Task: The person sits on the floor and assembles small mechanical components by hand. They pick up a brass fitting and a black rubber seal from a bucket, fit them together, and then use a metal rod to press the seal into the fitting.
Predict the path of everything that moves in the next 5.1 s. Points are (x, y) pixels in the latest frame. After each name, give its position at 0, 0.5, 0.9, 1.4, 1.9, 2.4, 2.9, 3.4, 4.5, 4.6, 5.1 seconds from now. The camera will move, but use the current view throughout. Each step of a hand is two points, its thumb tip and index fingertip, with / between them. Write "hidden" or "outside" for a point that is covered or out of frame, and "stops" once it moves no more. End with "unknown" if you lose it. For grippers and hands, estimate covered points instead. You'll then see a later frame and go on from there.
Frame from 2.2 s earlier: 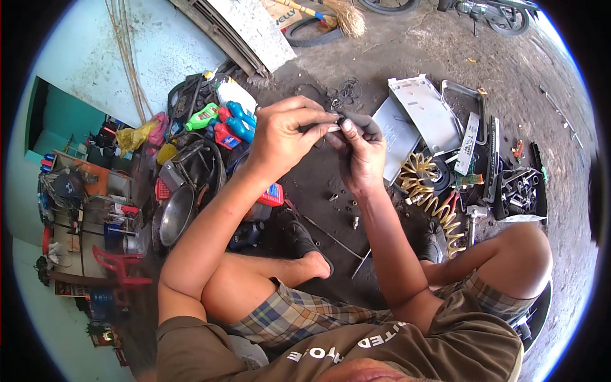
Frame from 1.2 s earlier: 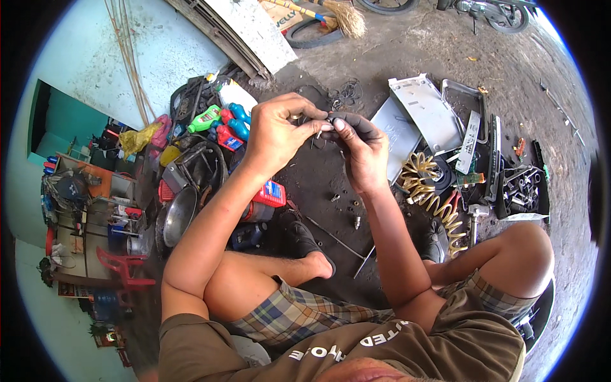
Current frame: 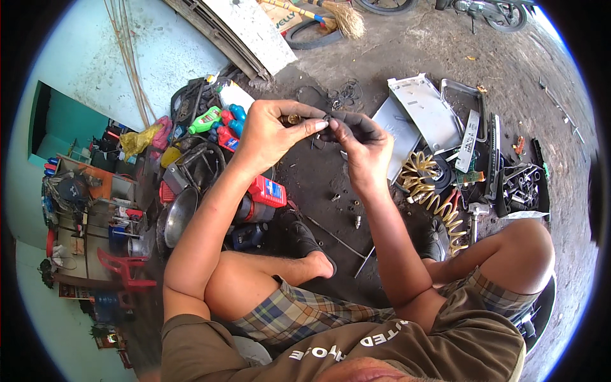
brass fitting: (293, 119) (288, 133) (282, 147) (282, 150) (280, 149) (277, 145) (280, 130) (282, 125) (292, 116) (297, 115) (316, 118)
small black rubber seal: (327, 119) (324, 121) (320, 124) (319, 127) (317, 129) (318, 127) (318, 124) (317, 128) (321, 128) stops
left hand: (320, 125)/(320, 116) (311, 125)/(313, 116) (304, 128)/(309, 118) (304, 129)/(309, 120) (305, 129)/(308, 119) (306, 127)/(307, 118) (309, 128)/(313, 115) (311, 130)/(310, 122) (292, 104)/(306, 108) (292, 108)/(307, 108) (312, 119)/(315, 108)
right hand: (332, 124)/(332, 118) (331, 131)/(333, 122) (326, 137)/(329, 129) (325, 139)/(331, 136) (320, 143)/(328, 136) (318, 142)/(329, 135) (323, 131)/(323, 118) (326, 131)/(318, 128) (328, 134)/(322, 125) (328, 133)/(323, 124) (327, 132)/(326, 122)

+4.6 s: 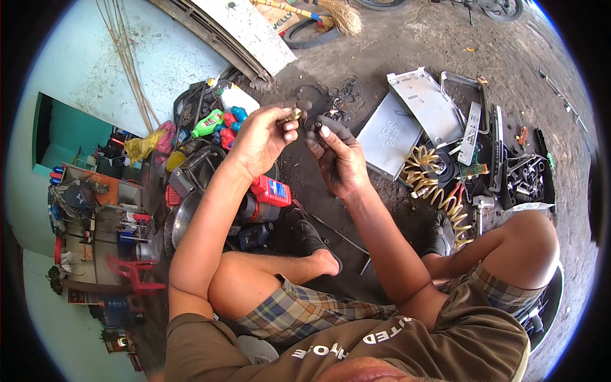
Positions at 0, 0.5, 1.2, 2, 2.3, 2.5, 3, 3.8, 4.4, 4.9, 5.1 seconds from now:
brass fitting: (293, 115) (312, 117) (318, 120) (319, 121) (312, 123) (313, 123) (311, 123) (308, 119) (310, 120) (301, 115) (296, 120)
left hand: (288, 108)/(303, 108) (307, 118)/(311, 107) (310, 121)/(314, 111) (311, 118)/(316, 114) (305, 116)/(317, 117) (306, 116)/(317, 117) (307, 117)/(316, 116) (305, 114)/(308, 110) (308, 117)/(309, 112) (293, 108)/(303, 105) (300, 108)/(308, 108)

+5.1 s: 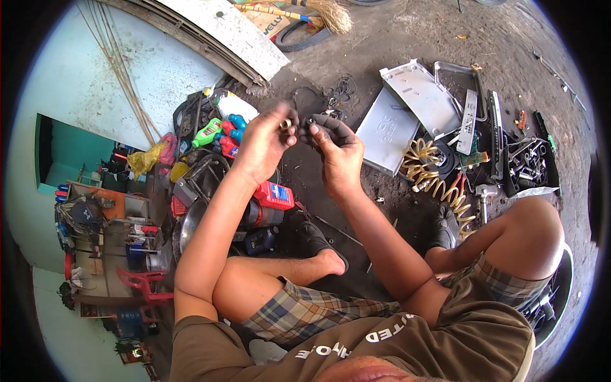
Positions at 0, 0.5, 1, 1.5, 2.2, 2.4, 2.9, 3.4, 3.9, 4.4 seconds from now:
brass fitting: (285, 124) (290, 126) (294, 128) (304, 124) stops
left hand: (289, 113)/(296, 111) (305, 120)/(307, 120) (293, 116)/(300, 118) (302, 116)/(306, 118) (303, 117)/(305, 114) (303, 117)/(305, 114) (302, 118)/(305, 115) (300, 118)/(306, 117) (298, 116)/(302, 114) (303, 120)/(303, 119)

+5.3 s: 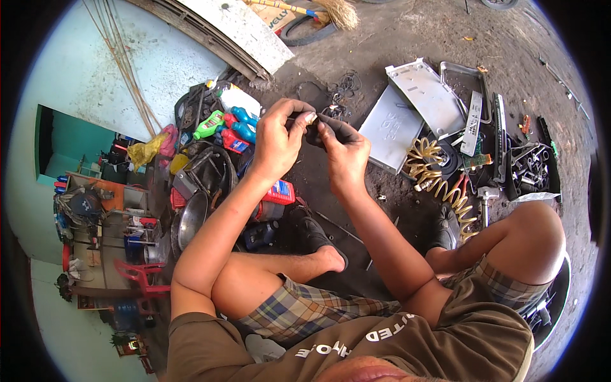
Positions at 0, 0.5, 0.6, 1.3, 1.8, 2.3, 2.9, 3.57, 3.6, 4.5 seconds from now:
small black rubber seal: hidden (319, 119) (328, 117) (328, 115) (324, 121) (323, 121) (319, 137) (318, 134) (318, 135) hidden
left hand: (308, 115)/(308, 113) (307, 113)/(307, 110) (310, 115)/(310, 112) (311, 117)/(310, 106) (315, 126)/(303, 100) (314, 121)/(316, 112) (312, 141)/(312, 133) (311, 137)/(310, 131) (311, 137)/(310, 132) (296, 103)/(294, 75)
right hand: (321, 124)/(318, 119) (326, 122)/(320, 117) (334, 120)/(326, 115) (335, 118)/(328, 114) (330, 125)/(325, 117) (328, 126)/(325, 120) (320, 135)/(317, 132) (322, 134)/(319, 128) (322, 134)/(318, 129) (305, 106)/(303, 103)

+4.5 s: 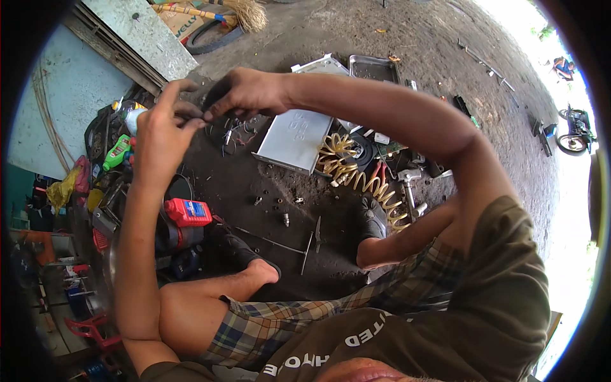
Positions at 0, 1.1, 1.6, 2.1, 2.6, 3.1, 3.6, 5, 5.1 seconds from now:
red pot of metal parts: hidden hidden hidden hidden hidden hidden (150, 335) (170, 331) (175, 333)
left hand: (199, 120)/(196, 89) (242, 191)/(249, 164) (252, 177)/(256, 156) (250, 141)/(249, 125) (180, 151)/(168, 133) (113, 237)/(104, 220) (184, 340)/(189, 339) (188, 333)/(184, 334) (192, 336)/(191, 338)
right hand: (208, 122)/(207, 118) (378, 85)/(384, 93) (296, 148)/(297, 150) (252, 134)/(250, 126) (166, 148)/(172, 153) (184, 175)/(192, 178) (221, 171)/(221, 173) (241, 147)/(245, 146) (232, 165)/(237, 164)

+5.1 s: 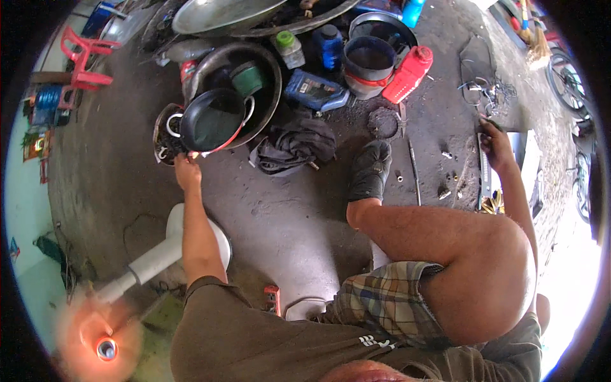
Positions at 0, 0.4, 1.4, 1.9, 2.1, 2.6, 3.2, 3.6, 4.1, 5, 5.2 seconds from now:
red pot of metal parts: (173, 134) (216, 182) (252, 215) (280, 202) (323, 166) (465, 161) (458, 113) (462, 116) (472, 126) stops
left hand: (190, 154)/(184, 155) (237, 194)/(233, 199) (247, 238)/(247, 245) (246, 229)/(244, 231) (271, 201)/(266, 200) (416, 150)/(403, 150) (430, 95)/(419, 91) (434, 105)/(427, 105) (445, 105)/(434, 99) (454, 129)/(457, 125) (455, 133)/(464, 134)
right hand: (484, 121)/(483, 124) (418, 126)/(418, 131) (279, 202)/(287, 190) (310, 197)/(317, 188) (361, 171)/(368, 165) (476, 180)/(479, 189) (460, 142)/(457, 150) (468, 145)/(465, 151) (477, 156)/(472, 163) (469, 186)/(465, 189) (466, 187)/(462, 190)

